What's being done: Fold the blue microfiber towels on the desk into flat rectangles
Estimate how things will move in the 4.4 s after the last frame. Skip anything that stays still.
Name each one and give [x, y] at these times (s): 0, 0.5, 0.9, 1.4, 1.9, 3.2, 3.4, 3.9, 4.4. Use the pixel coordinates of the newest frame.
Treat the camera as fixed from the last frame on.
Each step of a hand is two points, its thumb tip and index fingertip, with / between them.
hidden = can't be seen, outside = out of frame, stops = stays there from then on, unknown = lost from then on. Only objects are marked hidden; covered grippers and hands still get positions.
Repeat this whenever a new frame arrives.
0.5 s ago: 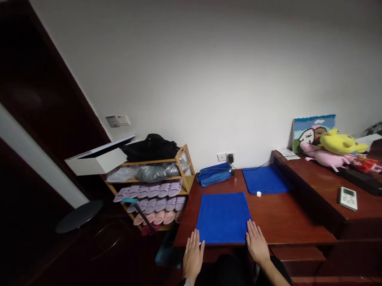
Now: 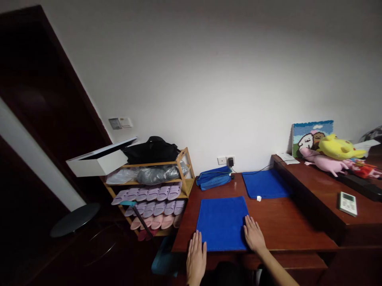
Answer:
left hand: [203, 244]/[200, 230] [246, 226]/[244, 215] [207, 224]/[201, 215] [204, 227]/[199, 216] [242, 213]/[240, 203] [229, 204]/[227, 195] [240, 203]/[239, 196] [209, 202]/[205, 197] [224, 200]/[221, 193]
right hand: [245, 227]/[245, 218] [245, 231]/[244, 220] [244, 228]/[245, 219] [241, 211]/[243, 204] [241, 215]/[241, 207] [239, 204]/[241, 198] [241, 207]/[240, 199] [239, 204]/[242, 197] [240, 203]/[241, 197]

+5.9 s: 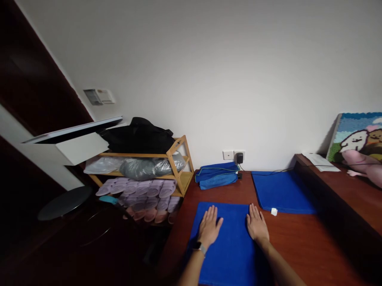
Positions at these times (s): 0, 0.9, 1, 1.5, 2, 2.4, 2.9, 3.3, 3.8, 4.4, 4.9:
left hand: [222, 219]/[217, 207] [210, 218]/[204, 207] [218, 219]/[212, 206] [222, 235]/[216, 220] [210, 236]/[203, 222] [211, 235]/[205, 219] [233, 249]/[228, 231] [206, 250]/[201, 232] [205, 249]/[200, 232] [257, 268]/[253, 246] [200, 264]/[195, 244]
right hand: [248, 215]/[251, 205] [249, 231]/[254, 219] [249, 231]/[254, 219] [250, 232]/[254, 220] [252, 245]/[254, 230] [252, 249]/[255, 233] [252, 248]/[254, 233] [251, 248]/[254, 233] [253, 268]/[256, 248] [257, 270]/[255, 248] [256, 268]/[258, 248]

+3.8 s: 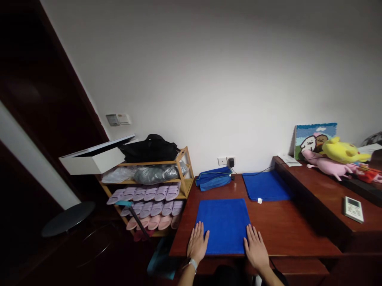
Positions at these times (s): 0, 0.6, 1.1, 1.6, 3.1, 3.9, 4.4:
left hand: [208, 232]/[203, 222] [247, 237]/[244, 226] [204, 244]/[200, 231] [205, 244]/[200, 231] [208, 221]/[205, 212] [208, 223]/[204, 213] [238, 208]/[237, 200]
right hand: [244, 239]/[246, 227] [247, 240]/[245, 227] [246, 239]/[248, 227] [242, 223]/[244, 214] [242, 223]/[244, 214] [239, 207]/[241, 200] [240, 208]/[240, 201]

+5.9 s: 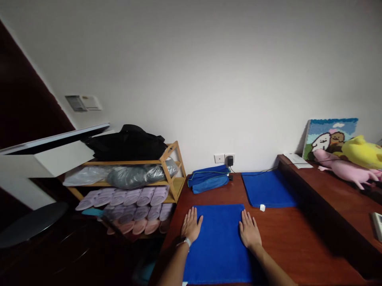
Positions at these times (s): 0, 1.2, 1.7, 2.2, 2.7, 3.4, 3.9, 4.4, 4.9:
left hand: [201, 216]/[194, 208] [202, 232]/[196, 219] stops

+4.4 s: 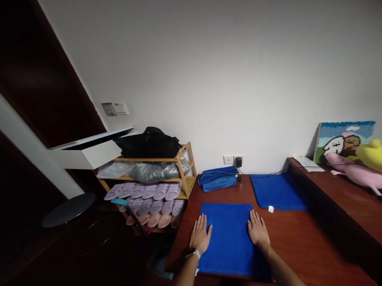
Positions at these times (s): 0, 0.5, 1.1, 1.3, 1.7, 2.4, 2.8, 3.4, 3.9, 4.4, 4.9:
left hand: [211, 225]/[206, 215] [211, 225]/[206, 215] [210, 225]/[206, 214] [211, 225]/[206, 214] [211, 225]/[206, 214] [211, 224]/[206, 214] [223, 219]/[219, 208] [214, 234]/[209, 221] [213, 235]/[207, 222] [212, 233]/[206, 221] [252, 242]/[248, 227]

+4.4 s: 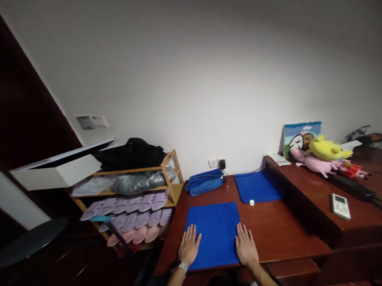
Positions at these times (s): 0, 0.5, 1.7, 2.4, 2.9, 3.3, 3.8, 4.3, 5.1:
stack of blue microfiber towels: [258, 188] [258, 188] [258, 188] [258, 188] [258, 188] [258, 188] [258, 188] [258, 187] [268, 212]
left hand: [200, 235]/[195, 226] [236, 235]/[233, 223] [221, 228]/[218, 215] [198, 228]/[192, 219] [198, 229]/[193, 219] [229, 214]/[226, 205] [196, 218]/[191, 211] [196, 219]/[190, 211] [191, 218]/[188, 211]
right hand: [236, 237]/[237, 226] [237, 238]/[236, 226] [234, 223]/[236, 214] [234, 224]/[236, 215] [230, 212]/[233, 204] [231, 212]/[232, 204] [230, 210]/[232, 203] [253, 196]/[252, 192] [262, 230]/[261, 219]

